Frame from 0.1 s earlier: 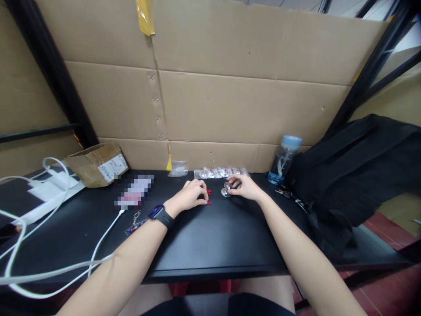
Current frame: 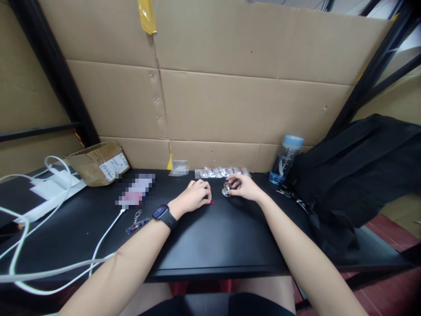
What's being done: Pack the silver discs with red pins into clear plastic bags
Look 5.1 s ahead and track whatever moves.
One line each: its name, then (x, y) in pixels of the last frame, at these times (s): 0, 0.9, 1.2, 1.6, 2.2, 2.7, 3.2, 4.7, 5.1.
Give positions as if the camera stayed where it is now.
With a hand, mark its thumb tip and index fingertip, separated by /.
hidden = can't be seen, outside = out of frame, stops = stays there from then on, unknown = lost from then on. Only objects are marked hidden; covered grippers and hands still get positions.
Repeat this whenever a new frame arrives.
silver disc: (226, 189) (224, 191) (210, 193) (210, 192) (217, 179) (214, 181) (213, 181) (216, 200) (214, 204)
red pin: (212, 203) (211, 187) (201, 174) (204, 175) (208, 177) (212, 179) hidden (217, 197) (214, 200)
left hand: (211, 199)/(210, 201) (211, 182)/(211, 185) (201, 173)/(201, 175) (201, 181)/(199, 184) (207, 181)/(206, 184) (210, 179)/(210, 180) (211, 183)/(210, 185) (200, 182)/(202, 181) (193, 188)/(203, 186)
right hand: (228, 193)/(227, 181) (222, 191)/(220, 185) (220, 191)/(220, 190) (208, 200)/(208, 188) (218, 180)/(221, 176) (217, 183)/(217, 177) (215, 190)/(215, 177) (219, 194)/(217, 197) (224, 195)/(221, 189)

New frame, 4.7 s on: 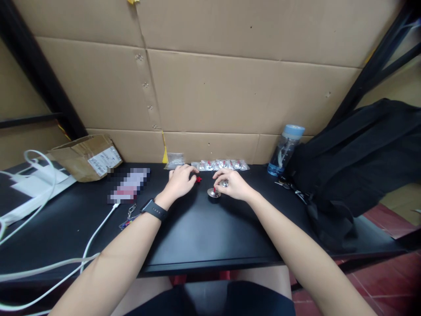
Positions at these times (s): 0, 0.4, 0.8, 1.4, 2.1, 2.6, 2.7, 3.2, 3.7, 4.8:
silver disc: (224, 183) (224, 183) (226, 184) (225, 183) (224, 176) (217, 175) (216, 175) (217, 175) (216, 176) (210, 175)
red pin: hidden hidden hidden (199, 182) (205, 181) (213, 173) (213, 173) (217, 175) (216, 177) (210, 174)
left hand: (196, 176)/(199, 174) (190, 182)/(200, 179) (195, 183)/(200, 182) (197, 184)/(196, 185) (203, 179)/(205, 180) (211, 175)/(212, 173) (211, 175)/(213, 173) (213, 176)/(215, 175) stops
right hand: (216, 187)/(215, 190) (221, 188)/(219, 182) (224, 189)/(221, 184) (225, 187)/(224, 180) (223, 183)/(221, 175) (219, 178)/(218, 167) (220, 178)/(218, 167) (221, 178)/(219, 167) (219, 179)/(218, 168) (212, 184)/(215, 175)

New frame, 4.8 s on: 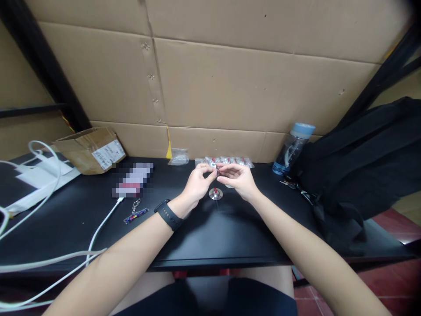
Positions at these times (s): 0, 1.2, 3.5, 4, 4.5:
silver disc: (217, 172) (220, 169) (199, 190) (199, 188) (204, 183)
red pin: (216, 170) (219, 168) (199, 185) (199, 184) (202, 180)
left hand: (217, 172)/(218, 173) (217, 171)/(218, 171) (202, 185)/(201, 186) (199, 184)/(199, 187) (202, 181)/(202, 182)
right hand: (218, 181)/(221, 171) (223, 169)/(223, 175) unknown

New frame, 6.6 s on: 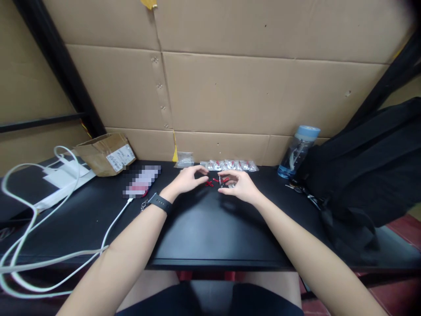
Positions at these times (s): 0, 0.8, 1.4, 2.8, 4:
silver disc: (220, 181) (221, 181) (221, 179) (212, 198) (206, 204)
red pin: (225, 182) (226, 180) (226, 178) (215, 196) (207, 201)
clear plastic bag: hidden (185, 162) (186, 161) (194, 197) (197, 195)
left hand: (206, 179)/(207, 175) (182, 171)/(186, 168) (183, 167)/(186, 168) (203, 223)/(208, 214) (203, 224)/(209, 215)
right hand: (219, 191)/(218, 176) (220, 190)/(222, 182) (219, 188)/(223, 180) (208, 207)/(211, 195) (213, 210)/(214, 202)

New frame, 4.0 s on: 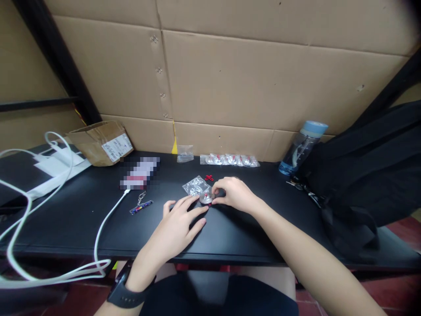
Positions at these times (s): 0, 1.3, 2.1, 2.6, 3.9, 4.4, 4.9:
clear plastic bag: (196, 189) (202, 199) (202, 202) (204, 202) (214, 175) (213, 163) (217, 164)
left hand: (202, 218)/(208, 209) (195, 208)/(199, 201) unknown
right hand: (212, 204)/(213, 196) (212, 203)/(213, 203) (211, 202)/(215, 203) (219, 194)/(218, 195) (220, 179)/(221, 167) (243, 165)/(243, 158) (231, 184)/(231, 175)

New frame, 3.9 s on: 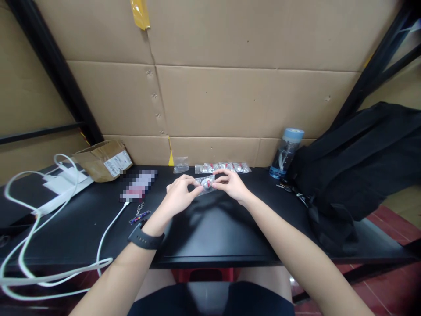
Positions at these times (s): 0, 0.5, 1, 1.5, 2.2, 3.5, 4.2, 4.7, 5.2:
silver disc: (226, 187) (226, 187) (226, 186) (225, 187) (219, 182) (210, 178) (214, 177) (213, 197) (213, 197)
red pin: hidden hidden hidden (204, 186) (203, 182) (208, 178) (214, 177) (214, 194) (213, 195)
clear plastic bag: (205, 183) (206, 172) (211, 173) stops
left hand: (200, 187)/(199, 189) (205, 172)/(201, 173) (205, 172)/(202, 173) (203, 186)/(204, 185) (204, 182)/(203, 184) (210, 178)/(212, 178) (212, 180)/(215, 175) (196, 187)/(210, 184) (201, 185)/(200, 188)
right hand: (211, 186)/(212, 175) (233, 172)/(233, 166) (224, 191)/(223, 183) (227, 193)/(223, 185) (223, 189)/(218, 179) (212, 187)/(215, 173) (214, 181)/(215, 183) (218, 195)/(217, 193) (227, 195)/(223, 186)

